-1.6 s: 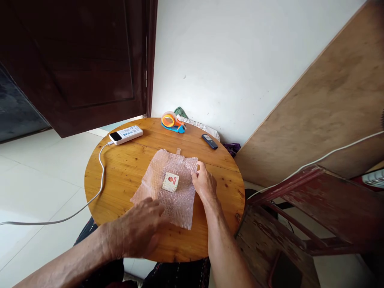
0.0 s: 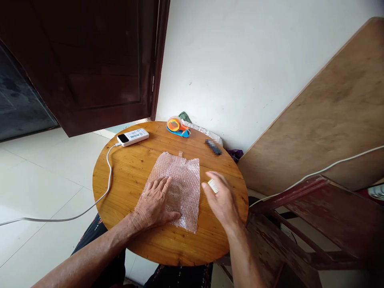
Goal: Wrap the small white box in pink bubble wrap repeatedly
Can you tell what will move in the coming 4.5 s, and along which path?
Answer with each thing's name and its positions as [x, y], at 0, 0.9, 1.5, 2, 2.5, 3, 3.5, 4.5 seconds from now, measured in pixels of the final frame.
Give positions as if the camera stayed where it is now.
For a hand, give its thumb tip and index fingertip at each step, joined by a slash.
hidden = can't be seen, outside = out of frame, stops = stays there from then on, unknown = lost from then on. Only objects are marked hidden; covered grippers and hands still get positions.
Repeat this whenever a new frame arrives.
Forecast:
pink bubble wrap sheet: [174, 190] [174, 190] [174, 190] [174, 190] [174, 190] [175, 187] [173, 185] [178, 174]
small white box with red logo: [214, 186] [219, 183] [219, 183] [223, 183] [180, 181] [177, 182] stops
left hand: [177, 213]/[173, 178] [172, 192]/[166, 167] [187, 228]/[189, 200] [187, 229]/[187, 202] [181, 215]/[181, 201] [164, 205]/[166, 197] [161, 215]/[166, 203] [171, 179]/[171, 180]
right hand: [205, 182]/[204, 172] [186, 178]/[188, 171] [192, 176]/[190, 170] [217, 184]/[222, 180] [179, 185]/[179, 174] [180, 190]/[176, 174] [181, 191]/[177, 172] [184, 182]/[186, 185]

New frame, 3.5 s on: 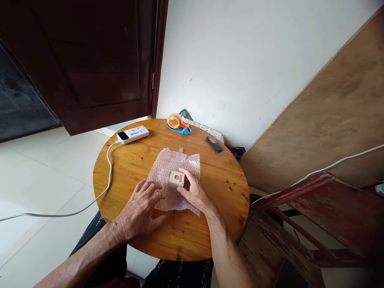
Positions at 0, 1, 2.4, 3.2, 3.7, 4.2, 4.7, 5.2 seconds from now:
pink bubble wrap sheet: [173, 182] [179, 172] [176, 171] [183, 168] [186, 179] [186, 177] [181, 173] [179, 172]
left hand: [161, 212]/[166, 200] [172, 177]/[172, 178] [153, 175]/[154, 167] [174, 184]/[174, 183] [175, 185]/[176, 191] [177, 187]/[183, 186] [182, 189]/[183, 185] [178, 187]/[180, 175]
right hand: [181, 189]/[178, 170] [185, 180]/[186, 183] [170, 190]/[169, 184] [175, 187]/[171, 173] [199, 190]/[203, 183] [192, 187]/[197, 172] [182, 177]/[186, 168] [182, 192]/[182, 170]

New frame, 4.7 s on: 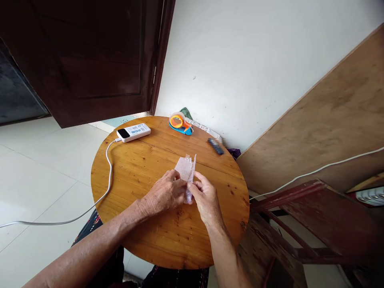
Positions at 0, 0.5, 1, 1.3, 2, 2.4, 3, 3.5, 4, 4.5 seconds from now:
pink bubble wrap sheet: [185, 176] [184, 175] [183, 178] [184, 176] [185, 177] [185, 175] [183, 174] [183, 181] [181, 196] [183, 185]
left hand: [185, 193]/[187, 188] [183, 191]/[183, 178] [177, 193]/[185, 179] [177, 194]/[187, 180] [179, 196]/[188, 173] [178, 196]/[189, 187] [179, 195]/[189, 186] [179, 191]/[177, 175] [179, 194]/[178, 189] [176, 192]/[181, 179]
right hand: [187, 182]/[189, 171] [187, 197]/[187, 174] [196, 186]/[195, 172] [198, 181]/[198, 171] [193, 167]/[186, 170] [192, 167]/[191, 160] [182, 166]/[187, 168] [188, 179]/[188, 180] [185, 201]/[182, 196] [186, 187]/[186, 182]

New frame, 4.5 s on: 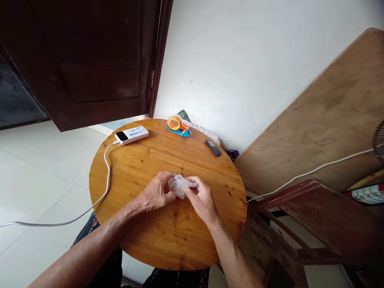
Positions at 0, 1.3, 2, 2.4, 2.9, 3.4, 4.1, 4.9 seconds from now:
left hand: [173, 193]/[178, 180] [174, 183]/[173, 168] [174, 188]/[177, 178] [174, 191]/[176, 183] [175, 189]/[175, 181] [172, 189]/[175, 187] [176, 188]/[175, 188] [166, 174]/[164, 175]
right hand: [183, 187]/[183, 183] [181, 174]/[179, 180] [180, 173]/[177, 178] [181, 174]/[178, 177] [182, 188]/[175, 184] [182, 189]/[176, 191] [182, 190]/[178, 194] [197, 181]/[192, 183]

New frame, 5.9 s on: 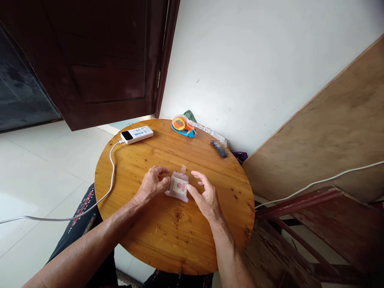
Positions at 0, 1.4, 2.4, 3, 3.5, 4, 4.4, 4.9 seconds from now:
pink bubble wrap sheet: [178, 186] [182, 186] [184, 176] [186, 175] [182, 177] [185, 175] [185, 183] [179, 188]
left hand: [168, 179]/[169, 173] [174, 186]/[181, 174] [175, 181]/[171, 176] [164, 170]/[167, 170] [179, 163]/[178, 168] [172, 169]/[173, 167] [181, 186]/[181, 184] [174, 207]/[175, 175]
right hand: [189, 184]/[192, 173] [186, 172]/[194, 182] [196, 170]/[197, 161] [203, 167]/[202, 170] [190, 177]/[181, 170] [194, 178]/[190, 182] [185, 225]/[173, 230] [183, 190]/[181, 176]

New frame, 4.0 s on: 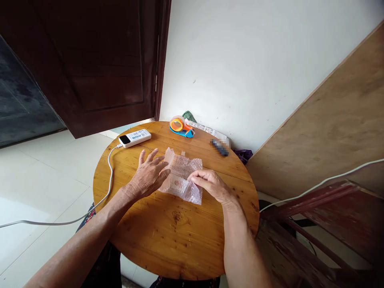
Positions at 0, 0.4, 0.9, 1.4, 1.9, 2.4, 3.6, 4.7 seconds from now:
pink bubble wrap sheet: [181, 176] [180, 184] [176, 190] [176, 190] [176, 190] [176, 190] [168, 189] [174, 188]
small white box with red logo: [177, 184] [177, 184] [178, 184] [222, 183] [221, 184] [221, 184] [159, 179] [179, 180]
left hand: [167, 170]/[170, 168] [175, 186]/[177, 185] [172, 209]/[172, 176] [176, 216]/[175, 181] [176, 204]/[174, 175] [177, 201]/[177, 177] [185, 223]/[187, 189] [176, 207]/[175, 171]
right hand: [190, 178]/[187, 182] [182, 227]/[169, 232] [181, 191]/[178, 177] [220, 184]/[227, 173] [182, 181]/[180, 170] [187, 179]/[186, 171] [165, 180]/[163, 165] [181, 188]/[177, 170]

